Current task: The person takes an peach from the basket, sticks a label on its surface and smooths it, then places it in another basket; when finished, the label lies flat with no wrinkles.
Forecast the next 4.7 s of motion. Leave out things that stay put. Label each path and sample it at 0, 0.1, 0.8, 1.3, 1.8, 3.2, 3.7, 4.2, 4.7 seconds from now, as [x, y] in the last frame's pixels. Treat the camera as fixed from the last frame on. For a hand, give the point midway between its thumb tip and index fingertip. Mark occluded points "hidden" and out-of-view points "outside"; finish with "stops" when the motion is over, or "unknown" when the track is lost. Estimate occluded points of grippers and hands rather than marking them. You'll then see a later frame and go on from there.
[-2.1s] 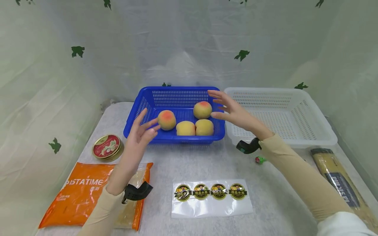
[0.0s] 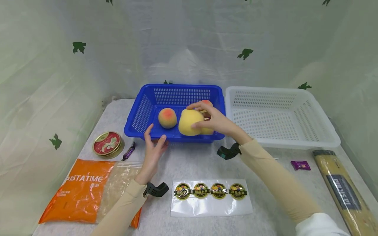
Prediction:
yellow peach: [191, 123] [195, 128] [217, 161] stops
round black and gold label: [237, 191] [237, 191] [237, 191] [237, 191] [237, 191] [230, 170] [221, 162] stops
left hand: [153, 130] [153, 130] [153, 130] [157, 132] [207, 189] [219, 206] [212, 165] stops
right hand: [184, 117] [188, 123] [210, 159] [216, 157] [230, 171] [227, 163] [215, 154] [216, 161] [216, 163]

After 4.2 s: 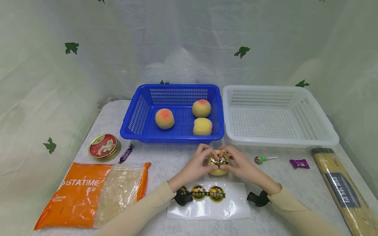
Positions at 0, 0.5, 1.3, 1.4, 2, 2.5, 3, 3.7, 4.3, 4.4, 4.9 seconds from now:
left hand: [212, 163] [212, 163] [211, 159] [211, 159] [211, 157] [215, 161] [212, 159] [210, 158] [213, 159] [215, 161] [221, 161]
right hand: [215, 162] [215, 164] [218, 158] [218, 157] [217, 155] [218, 161] [219, 159] [216, 164] [220, 161] [226, 157] [280, 143]

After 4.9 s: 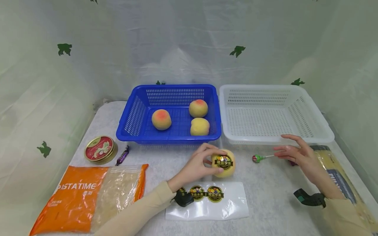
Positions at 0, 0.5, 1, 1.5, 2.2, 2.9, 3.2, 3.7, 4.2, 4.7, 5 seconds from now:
yellow peach: [223, 163] [243, 123] [245, 122] [240, 129] stops
yellow peach: [200, 127] [200, 127] [200, 127] [200, 127] [200, 127] [200, 127] [200, 127] [196, 127] [191, 128] [197, 120] [210, 135]
round black and gold label: [223, 162] [244, 121] [249, 119] [243, 130] stops
left hand: [219, 161] [239, 121] [245, 119] [237, 124] [193, 121] [161, 134] stops
right hand: [277, 142] [281, 140] [281, 140] [281, 140] [277, 137] [207, 111] [190, 115] [184, 126] [181, 128] [188, 116] [203, 131]

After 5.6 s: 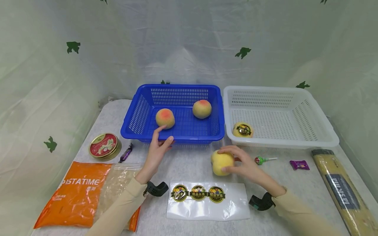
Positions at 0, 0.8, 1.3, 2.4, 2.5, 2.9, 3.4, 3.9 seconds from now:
round black and gold label: [216, 194] [216, 194] [216, 195] [226, 162] stops
left hand: [164, 131] [192, 175] [196, 204] [205, 178] [209, 171] [217, 167] [216, 164] [215, 161]
right hand: [215, 161] [218, 171] [215, 198] [221, 160] [219, 161] [220, 162] [221, 162] [223, 156]

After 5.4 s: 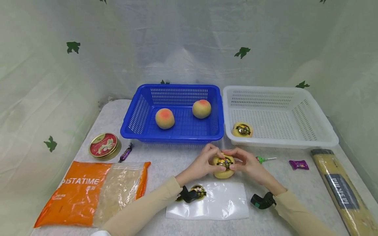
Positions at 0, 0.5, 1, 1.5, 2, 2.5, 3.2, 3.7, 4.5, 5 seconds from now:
yellow peach: [223, 166] [223, 167] [223, 166] [228, 165] [243, 121] [245, 107] [242, 115] [239, 116] stops
round black and gold label: [225, 164] [225, 165] [224, 164] [229, 164] [244, 118] [248, 104] [246, 112] [241, 112] stops
left hand: [219, 164] [215, 161] [219, 163] [228, 164] [241, 118] [246, 104] [239, 109] [227, 99] [159, 137] [154, 132]
right hand: [221, 161] [222, 159] [222, 155] [264, 147] [285, 142] [282, 143] [282, 142] [282, 142] [223, 104] [190, 93]

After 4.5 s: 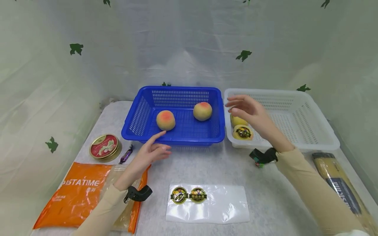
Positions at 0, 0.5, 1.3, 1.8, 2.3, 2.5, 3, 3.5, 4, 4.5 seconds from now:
yellow peach with red blush: [203, 111] [203, 111] [196, 115] [196, 114] [195, 100] [201, 106] [218, 147] [218, 166] stops
left hand: [160, 138] [156, 133] [157, 133] [156, 133] [157, 134] [157, 134] [157, 134] [157, 134] [157, 134] [184, 195]
right hand: [225, 105] [192, 95] [188, 115] [187, 113] [191, 94] [198, 98] [215, 139] [214, 160] [215, 159] [205, 180]

